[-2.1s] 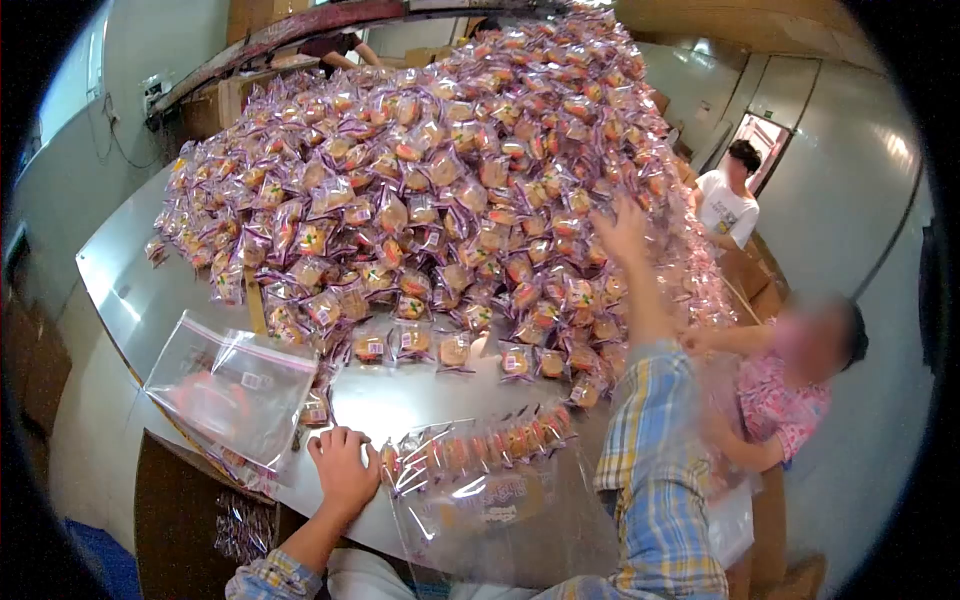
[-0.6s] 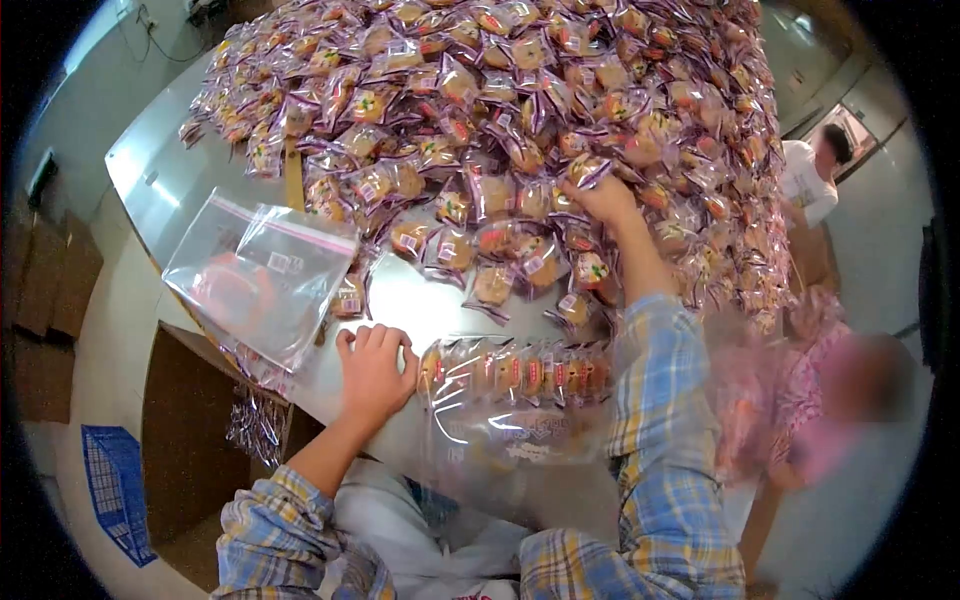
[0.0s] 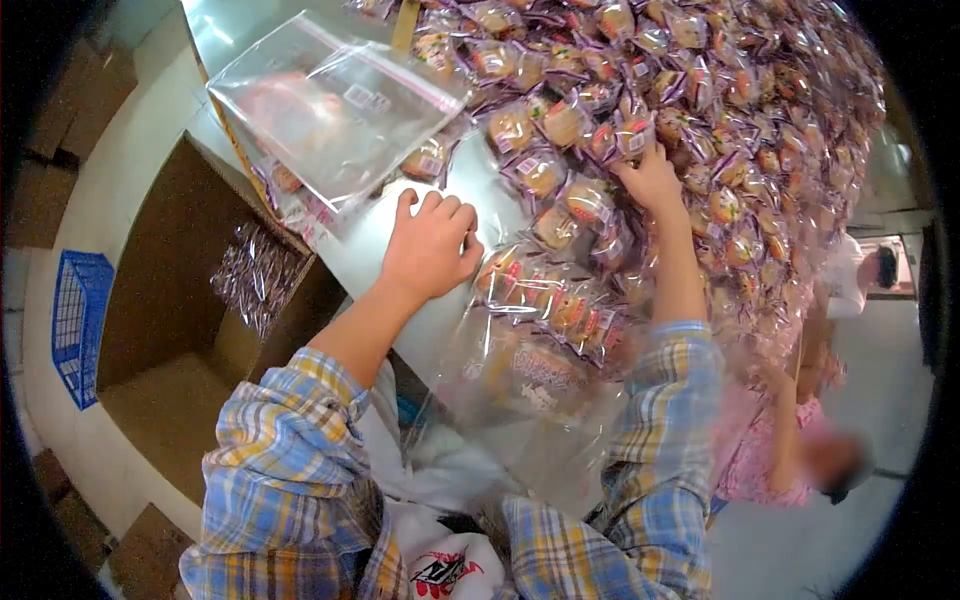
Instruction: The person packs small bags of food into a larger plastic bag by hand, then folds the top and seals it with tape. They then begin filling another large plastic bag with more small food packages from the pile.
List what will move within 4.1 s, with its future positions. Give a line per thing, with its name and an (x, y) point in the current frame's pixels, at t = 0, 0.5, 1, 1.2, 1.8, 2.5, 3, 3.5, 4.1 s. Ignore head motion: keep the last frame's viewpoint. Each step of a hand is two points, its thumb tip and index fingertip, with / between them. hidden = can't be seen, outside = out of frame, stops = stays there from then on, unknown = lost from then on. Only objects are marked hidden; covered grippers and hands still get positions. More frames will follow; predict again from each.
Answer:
bunch of purple-edged snack packets: (627, 138) (636, 161) (646, 156) (647, 158) hidden hidden hidden (684, 177) (617, 140)
right hand: (607, 164)/(645, 124) (618, 177)/(643, 161) (631, 177)/(645, 168) (629, 175)/(644, 165) (601, 173)/(615, 162) (590, 171)/(604, 159) (600, 157)/(613, 146) (648, 134)/(655, 123) (623, 178)/(639, 116)

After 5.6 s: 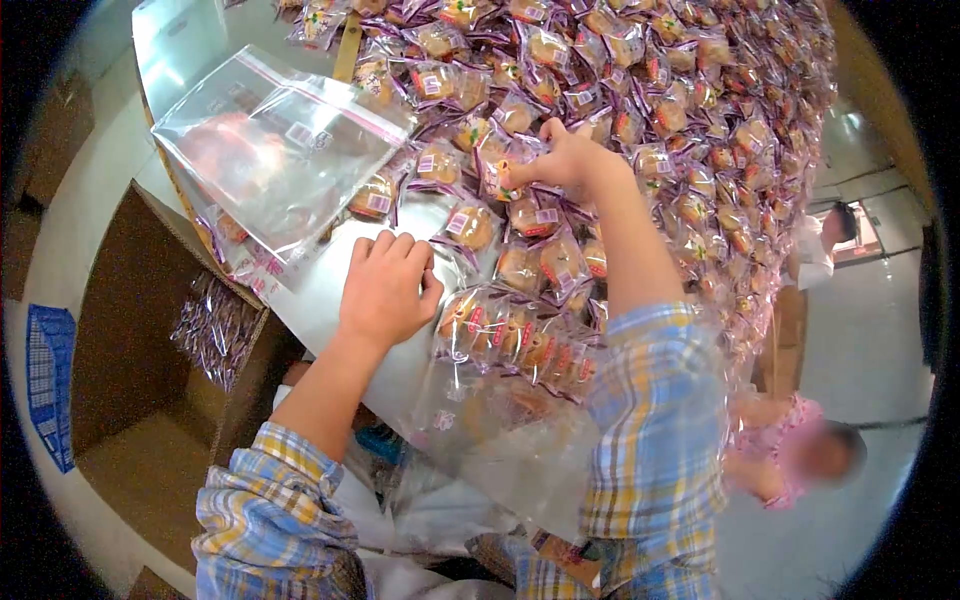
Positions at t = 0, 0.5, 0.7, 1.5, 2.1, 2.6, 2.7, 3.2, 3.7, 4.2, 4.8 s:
large clear printed plastic bag of snacks: (502, 408) (502, 408) (502, 408) (502, 408) (502, 408) (527, 427) (525, 429) (536, 425) (527, 429) (533, 434) (519, 408)
bunch of purple-edged snack packets: (511, 162) (524, 173) (573, 158) (644, 502) (605, 570) (497, 579) (495, 563) (569, 495) (568, 453) (565, 458) (547, 458)
left hand: (426, 272)/(420, 267) (427, 272)/(421, 266) (427, 271)/(420, 267) (423, 326)/(422, 309) (440, 523)/(494, 509) (485, 528)/(508, 526) (491, 530)/(510, 529) (479, 539)/(509, 539) (446, 550)/(486, 551) (461, 571)/(494, 576) (453, 579)/(444, 540)
right hand: (507, 188)/(552, 123) (519, 192)/(541, 136) (574, 171)/(595, 118) (666, 519)/(658, 476) (630, 587)/(618, 543) outside/(521, 543) (485, 585)/(524, 530) (542, 518)/(589, 475) (533, 474)/(595, 440) (530, 470)/(594, 448) (515, 456)/(583, 450)

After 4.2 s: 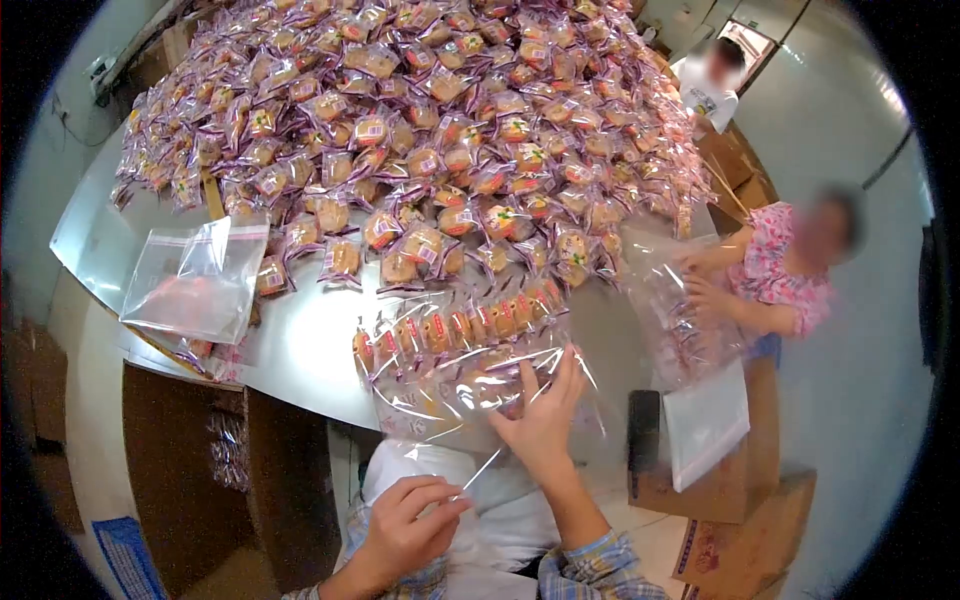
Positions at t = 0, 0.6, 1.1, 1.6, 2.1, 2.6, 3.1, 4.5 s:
bunch of purple-edged snack packets: (507, 381) (488, 388) (475, 409) (484, 409) (484, 407) (487, 405) (490, 417) (474, 404)
left hand: (447, 511)/(468, 501) (459, 527)/(406, 481) (424, 512)/(422, 496) (414, 516)/(421, 501) (421, 520)/(427, 506) (416, 519)/(420, 506) stops
right hand: (487, 407)/(525, 359) (467, 402)/(508, 364) (422, 437)/(440, 397) (465, 426)/(457, 396) (432, 431)/(460, 385) (449, 424)/(438, 417) (413, 471)/(404, 454) (429, 421)/(436, 403)

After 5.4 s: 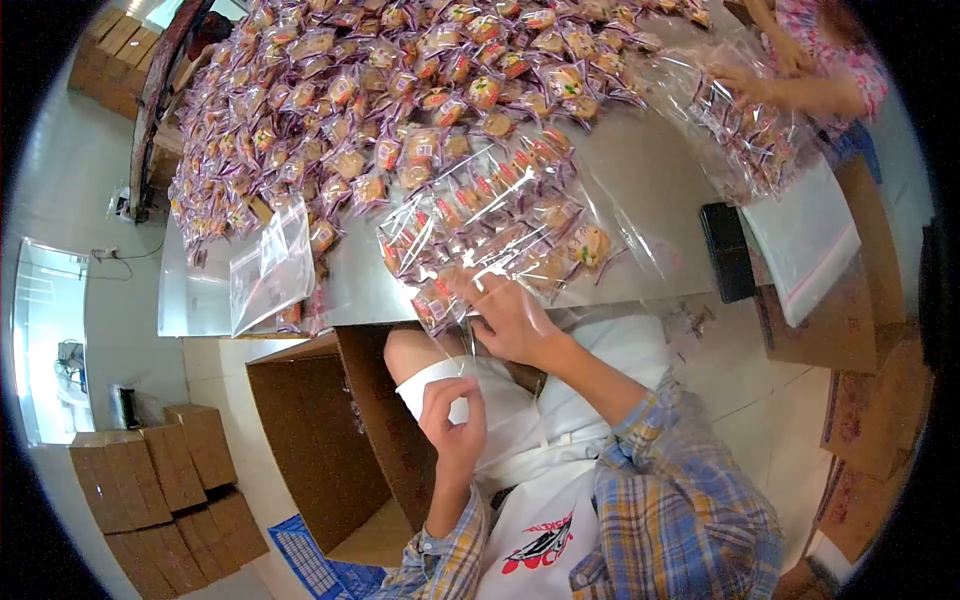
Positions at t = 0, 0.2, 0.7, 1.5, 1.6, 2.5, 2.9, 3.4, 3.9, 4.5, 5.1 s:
bunch of purple-edged snack packets: (510, 267) (507, 268) (506, 268) (504, 269) (504, 270) (497, 272) (490, 278) (494, 273) (494, 275) (485, 277) (491, 281)
left hand: (471, 385)/(469, 381) (468, 390)/(467, 384) (469, 389)/(467, 384) (450, 401)/(427, 389) (441, 387)/(417, 374) (424, 325)/(407, 333) (422, 331)/(413, 331) (420, 327)/(414, 321) (420, 323)/(411, 319) stops
right hand: (481, 317)/(454, 279) (495, 308)/(465, 270) (499, 285)/(502, 249) (508, 304)/(499, 272) (518, 293)/(507, 264) (524, 269)/(536, 239) (538, 270)/(537, 238) (533, 270)/(531, 242) (513, 281)/(513, 253) (533, 267)/(531, 220) (555, 256)/(563, 233)

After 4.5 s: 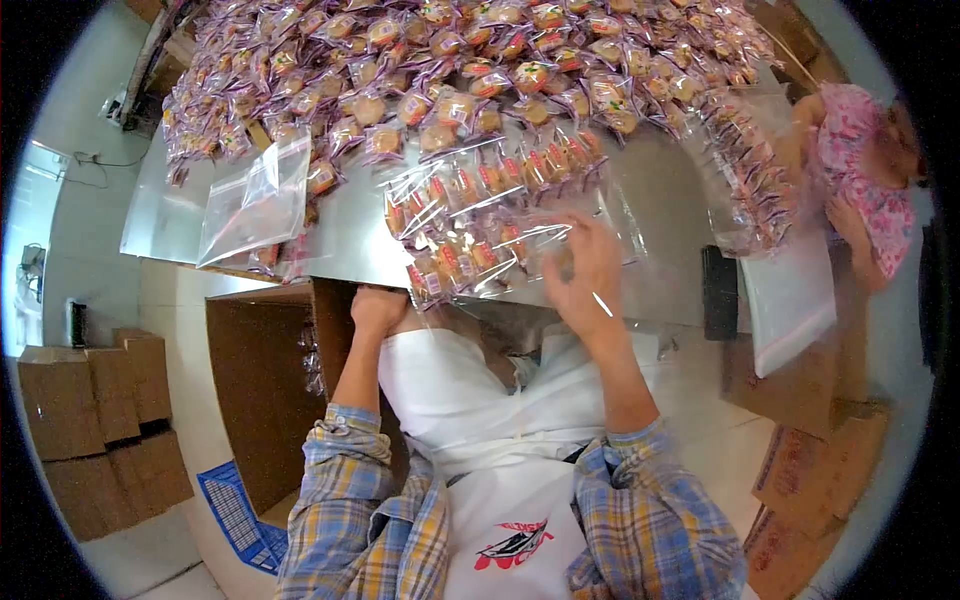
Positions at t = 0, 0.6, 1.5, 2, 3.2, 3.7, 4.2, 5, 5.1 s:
bunch of purple-edged snack packets: hidden hidden hidden hidden (445, 122) (430, 123) (425, 130) (445, 70) (434, 102)
left hand: (402, 287)/(387, 286) (399, 285)/(389, 284) (400, 285)/(388, 287) (403, 291)/(386, 292) (414, 300)/(386, 294) (424, 282)/(409, 267) (439, 273)/(423, 258) (417, 295)/(402, 280) (419, 293)/(406, 279)
right hand: (547, 263)/(560, 217) (569, 257)/(580, 236) (519, 278)/(529, 235) (541, 278)/(579, 228) (437, 141)/(462, 73) (421, 150)/(448, 83) (404, 145)/(454, 93) (428, 95)/(446, 74) (422, 125)/(439, 91)

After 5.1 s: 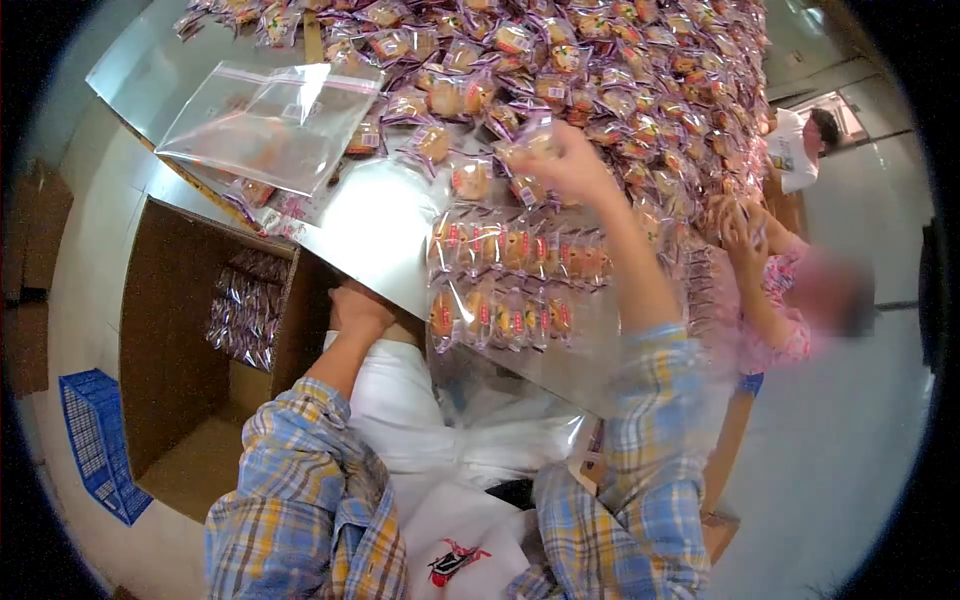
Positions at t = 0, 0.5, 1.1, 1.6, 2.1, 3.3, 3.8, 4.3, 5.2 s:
bunch of purple-edged snack packets: (533, 148) (480, 157) (483, 150) (650, 189) (636, 393) (575, 470) (580, 468) (550, 483) (581, 487)
single purple-edged cake packet: hidden hidden hidden hidden (608, 378) (548, 469) (536, 464) (549, 508) (515, 457)
left hand: (391, 304)/(379, 282) (387, 297)/(371, 282) (394, 306)/(373, 277) (394, 304)/(377, 274) (383, 300)/(374, 278) (400, 371)/(408, 366) (525, 487)/(525, 437) (532, 520)/(556, 481) (506, 469)/(514, 434)
right hand: (515, 165)/(536, 138) (463, 191)/(493, 132) (464, 184)/(498, 131) (661, 188)/(651, 169) (669, 387)/(625, 347) (567, 479)/(553, 444) (561, 479)/(548, 444) (541, 494)/(508, 479) (586, 489)/(574, 458)

